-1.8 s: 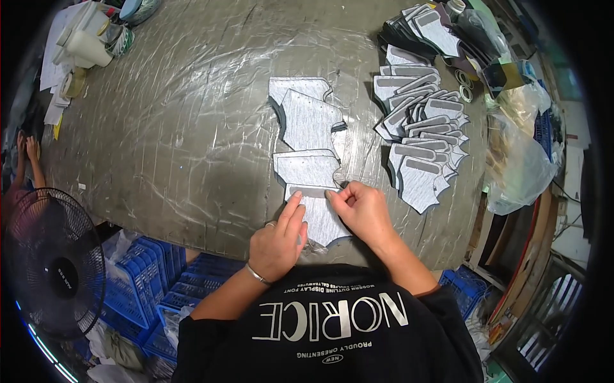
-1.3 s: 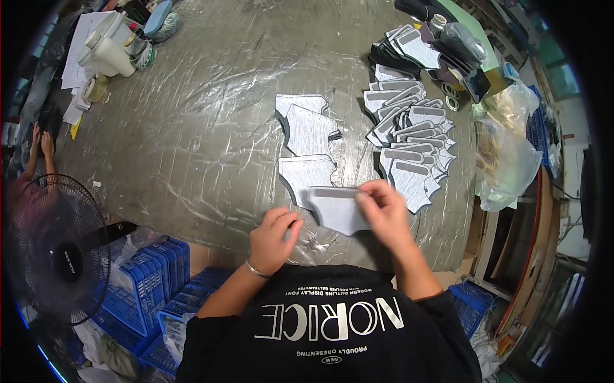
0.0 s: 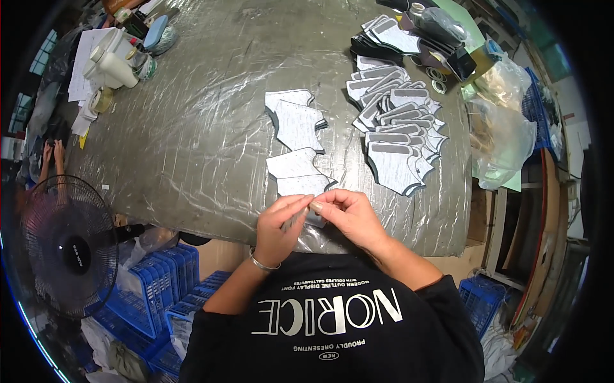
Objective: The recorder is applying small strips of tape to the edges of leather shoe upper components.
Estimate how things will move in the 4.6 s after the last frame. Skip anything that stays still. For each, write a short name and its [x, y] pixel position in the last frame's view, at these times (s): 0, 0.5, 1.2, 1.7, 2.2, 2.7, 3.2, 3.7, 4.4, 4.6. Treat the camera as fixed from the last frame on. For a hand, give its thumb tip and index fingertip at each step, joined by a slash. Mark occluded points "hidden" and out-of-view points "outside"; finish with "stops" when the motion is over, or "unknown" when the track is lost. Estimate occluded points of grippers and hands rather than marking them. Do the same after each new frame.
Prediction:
light grey shoe upper piece: [302, 187] [302, 187] [302, 187] [302, 187] [312, 206] [313, 209] [313, 210] [312, 205] [410, 182] [410, 182]
light grey shoe upper piece: [293, 165] [293, 165] [293, 165] [293, 165] [293, 165] [293, 165] [293, 165] [293, 165] [301, 174] [312, 185]
bunch of tan-backed tape strips: [291, 220] [300, 222] [308, 223] [290, 205] [279, 221] [293, 227] [295, 227] [294, 224] [286, 220] [279, 222]
grey tape strip: hidden [320, 214] [327, 232] [340, 202] [321, 190] [306, 190] [305, 190] [304, 185] [400, 167] [400, 167]
tan backing paper: hidden hidden [338, 213] [477, 203] hidden hidden hidden hidden hidden hidden
left hand: [303, 211]/[308, 194] [317, 212]/[322, 197] [324, 220]/[332, 208] [318, 204]/[316, 201] [293, 208]/[289, 195] [299, 222]/[295, 205] [298, 220]/[296, 204] [298, 218]/[295, 202] [291, 212]/[300, 201] [301, 212]/[304, 200]
right hand: [316, 208]/[314, 206] [325, 202]/[319, 204] [339, 210]/[335, 212] [481, 212]/[489, 203] [343, 194]/[345, 198] [323, 186]/[328, 192] [323, 187]/[328, 192] [322, 189]/[326, 176] [327, 215]/[320, 197] [331, 221]/[330, 208]

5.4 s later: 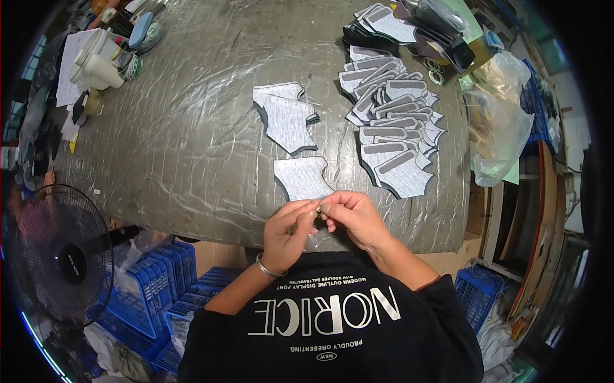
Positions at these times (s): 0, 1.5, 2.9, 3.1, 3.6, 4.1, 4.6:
light grey shoe upper piece: [302, 179] [305, 186] [387, 155] [389, 165] stops
light grey shoe upper piece: [290, 124] [290, 124] [290, 124] [289, 121] [305, 176] stops
bunch of tan-backed tape strips: [293, 228] [288, 212] [260, 198] [273, 206] [291, 228] [296, 224] [284, 217]
grey tape strip: [317, 216] [301, 169] [382, 133] [383, 143] stops
left hand: [312, 219]/[316, 204] [295, 203]/[289, 185] [275, 193]/[275, 180] [275, 195]/[284, 183] [307, 214]/[310, 197] [312, 213]/[314, 197] [330, 219]/[335, 213]
right hand: [325, 207]/[319, 210] [322, 170]/[324, 178] [368, 160]/[384, 129] [293, 180]/[298, 140] [319, 212]/[316, 206] [323, 203]/[317, 205] [362, 195]/[360, 196]

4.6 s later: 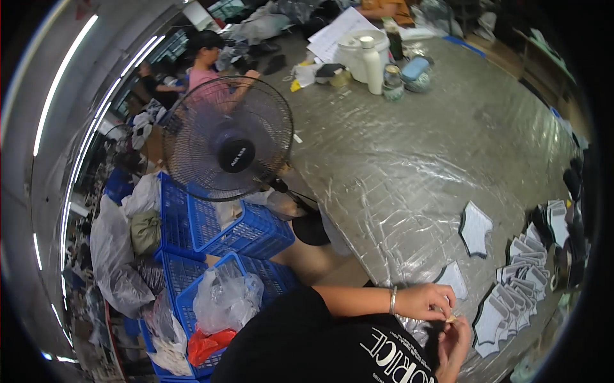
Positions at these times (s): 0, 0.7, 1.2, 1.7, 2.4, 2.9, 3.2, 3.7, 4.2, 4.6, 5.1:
light grey shoe upper piece: [453, 281] [453, 281] [450, 287] [442, 293] [437, 297] [433, 299] [434, 295] [487, 337] stops
light grey shoe upper piece: [476, 228] [476, 228] [476, 228] [476, 228] [476, 228] [476, 228] [476, 228] [476, 228] [466, 235] [470, 240] [457, 273]
bunch of tan-backed tape strips: [417, 294] [413, 280] [421, 278] hidden hidden hidden hidden [416, 274] [429, 226] [431, 228] [426, 240]
grey tape strip: [436, 304] [440, 299] [445, 296] [441, 284] [443, 284] [442, 283] [445, 280] [493, 323] stops
left hand: [441, 319]/[446, 318] [430, 289]/[432, 287] [433, 284]/[438, 277] [421, 297]/[432, 284] [423, 297]/[435, 280] [421, 296]/[433, 281] [422, 294]/[432, 280] [426, 280]/[427, 276] [440, 229]/[437, 219] [449, 237]/[442, 234] [438, 245]/[432, 240]
right hand: [461, 322]/[458, 322] [465, 329]/[469, 324] [457, 310]/[453, 312] [457, 295]/[452, 299] [455, 293]/[449, 299] [453, 292]/[452, 301] [452, 292]/[462, 293] [469, 269]/[496, 255] [463, 249]/[461, 253] [471, 257]/[472, 264] [459, 290]/[463, 292]

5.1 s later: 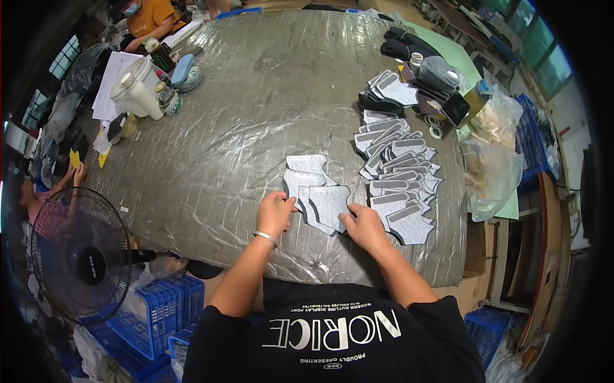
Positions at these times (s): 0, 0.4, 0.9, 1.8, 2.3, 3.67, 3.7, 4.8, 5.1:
light grey shoe upper piece: [328, 206] [322, 233] [323, 224] [323, 224] [323, 224] [324, 235] stops
bunch of tan-backed tape strips: [280, 202] [269, 234] [311, 254] [326, 249] [331, 252] [307, 254] stops
grey tape strip: hidden hidden hidden [341, 240] [350, 247] [323, 232] [321, 232] [320, 225] [319, 223]
left hand: [293, 198]/[286, 197] [269, 207]/[270, 203] [320, 245]/[327, 231] [338, 237]/[341, 227] [344, 249]/[350, 238] [312, 249]/[309, 233] stops
right hand: [344, 215]/[350, 213] [344, 235]/[349, 238] [333, 239]/[328, 238] [349, 233]/[342, 234] [359, 240]/[355, 245] [345, 228]/[346, 233] [343, 228]/[343, 232] [335, 222]/[346, 216] [336, 227]/[340, 217]

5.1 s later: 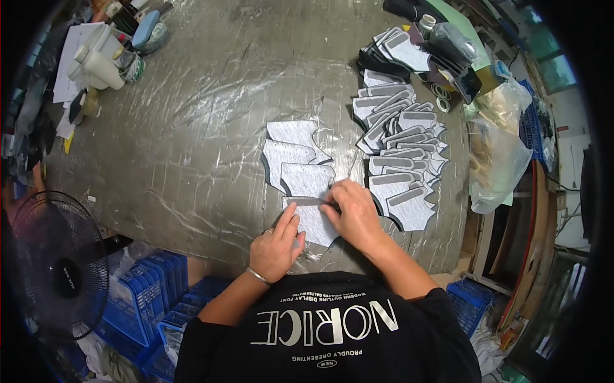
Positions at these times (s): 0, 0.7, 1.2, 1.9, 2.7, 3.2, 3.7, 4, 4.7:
light grey shoe upper piece: [315, 220] [411, 220] stops
light grey shoe upper piece: [307, 180] [310, 197] [311, 197] [311, 197] [311, 197] [312, 199] [313, 223] stops
bunch of tan-backed tape strips: [296, 243] [263, 234] [311, 255] [307, 237] [294, 226] [280, 220] [298, 249] hidden hidden
grey tape strip: [306, 201] [397, 203] stops
grey tape strip: hidden hidden hidden [328, 242] [349, 222] [325, 215] [306, 211] [310, 208] [310, 206]
tan backing paper: hidden hidden hidden [339, 227] [466, 226] hidden hidden hidden hidden
left hand: [298, 237]/[295, 221] [282, 225]/[287, 211] [323, 241]/[328, 226] [325, 231]/[332, 217] [320, 224]/[319, 221] [296, 221]/[294, 211] [304, 245]/[300, 227] [303, 245]/[297, 221] [304, 244]/[297, 221]
right hand: [326, 209]/[332, 198] [317, 249]/[317, 221] [333, 230]/[328, 232] [341, 224]/[336, 227] [474, 228]/[479, 225] [352, 224]/[352, 224] [331, 215]/[331, 220] [331, 209]/[332, 215] [331, 209]/[332, 215]

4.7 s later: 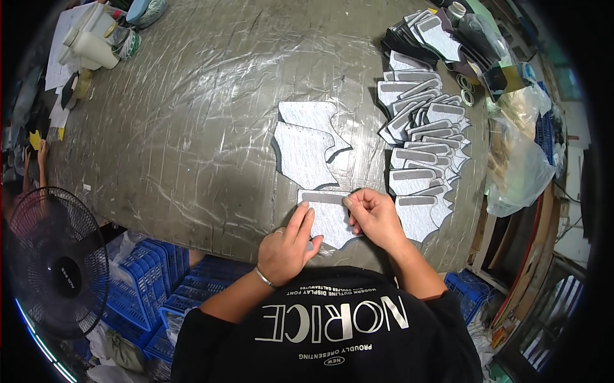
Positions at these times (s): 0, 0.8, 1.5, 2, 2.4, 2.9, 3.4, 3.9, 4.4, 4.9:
light grey shoe upper piece: [329, 218] [327, 218] [410, 215] stops
light grey shoe upper piece: [304, 155] [304, 155] [311, 177] [321, 190] stops
bunch of tan-backed tape strips: hidden [309, 243] [274, 227] [316, 253] [309, 247] [325, 254] [297, 215] [297, 205] stops
grey tape strip: [324, 197] [324, 198] [408, 197] stops
grey tape strip: hidden hidden hidden hidden [331, 231] [345, 251] [350, 217] [315, 177] stops
left hand: [316, 238]/[310, 214] [314, 236]/[309, 214] [286, 217]/[292, 203] [327, 241]/[337, 228] [327, 234]/[334, 216] [339, 252]/[348, 248] [323, 217]/[321, 213] [301, 203]/[298, 182] stops
right hand: [347, 202]/[347, 208] [344, 209]/[352, 198] [318, 232]/[319, 195] [340, 233]/[333, 231] [339, 228]/[329, 224] [372, 232]/[369, 233] [460, 217]/[464, 207] [342, 185]/[341, 191] [339, 179]/[340, 186] [336, 178]/[340, 185]

